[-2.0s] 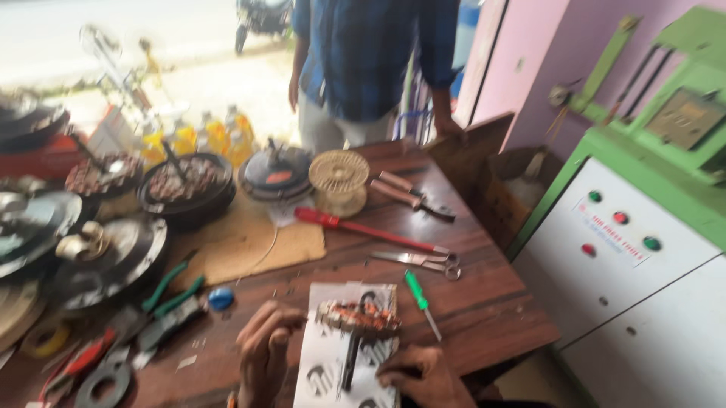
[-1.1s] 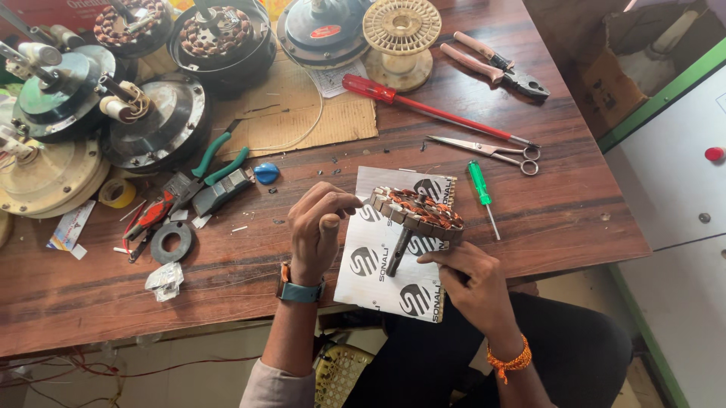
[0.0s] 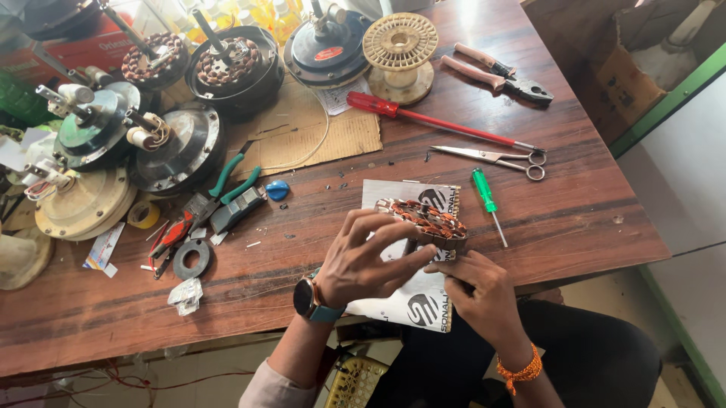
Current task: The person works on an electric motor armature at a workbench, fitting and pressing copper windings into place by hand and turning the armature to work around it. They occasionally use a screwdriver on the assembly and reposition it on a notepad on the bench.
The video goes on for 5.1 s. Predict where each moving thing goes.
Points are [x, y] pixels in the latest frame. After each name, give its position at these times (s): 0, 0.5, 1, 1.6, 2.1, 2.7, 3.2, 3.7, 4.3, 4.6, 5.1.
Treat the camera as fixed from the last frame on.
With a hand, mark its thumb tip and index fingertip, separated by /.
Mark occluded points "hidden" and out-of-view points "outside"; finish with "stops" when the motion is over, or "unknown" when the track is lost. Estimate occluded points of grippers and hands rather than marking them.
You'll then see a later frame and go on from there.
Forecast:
copper-wound motor armature with shaft: [422, 223] [418, 222] [413, 219] [430, 213] [441, 192] [444, 192] [448, 193] [448, 195] [449, 195] [450, 198] [435, 219]
small green-handled screwdriver: [489, 203] [489, 203] [489, 203] [483, 190] [589, 187] [546, 195] [513, 170] [519, 206] [505, 197] [541, 201] [512, 200]
left hand: [419, 262]/[435, 251] [404, 261]/[421, 250] [402, 248]/[416, 239] [430, 229]/[442, 196] [446, 203]/[456, 161] [450, 198]/[457, 164] [456, 200]/[461, 164] [460, 201]/[467, 167] [462, 199]/[466, 165] [461, 208]/[469, 173] [440, 241]/[453, 191]
right hand: [448, 277]/[432, 264] [441, 273]/[429, 260] [436, 269]/[439, 259] [483, 204]/[495, 169] [589, 216]/[567, 174] [511, 199]/[514, 178] [489, 180]/[510, 130] [491, 200]/[508, 180] [485, 191]/[491, 176] [517, 197]/[524, 179] [528, 216]/[543, 199]

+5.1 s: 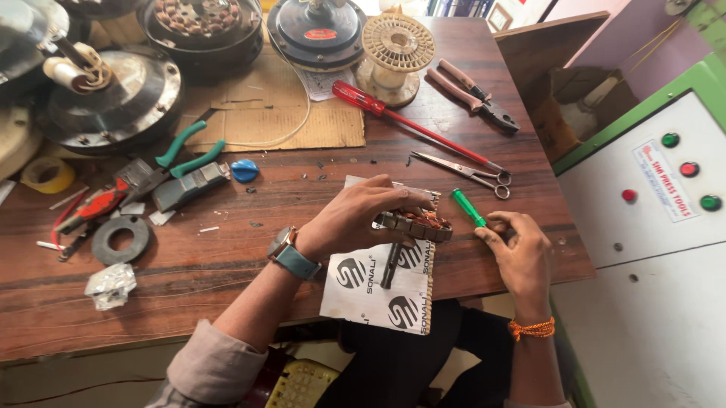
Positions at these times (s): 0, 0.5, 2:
copper-wound motor armature with shaft: [412, 223] [407, 228] [397, 218]
left hand: [410, 246]/[432, 198] [404, 252]/[425, 196] [394, 264]/[401, 258]
right hand: [480, 230]/[494, 217] [503, 230]/[503, 230] [409, 289]/[411, 279]

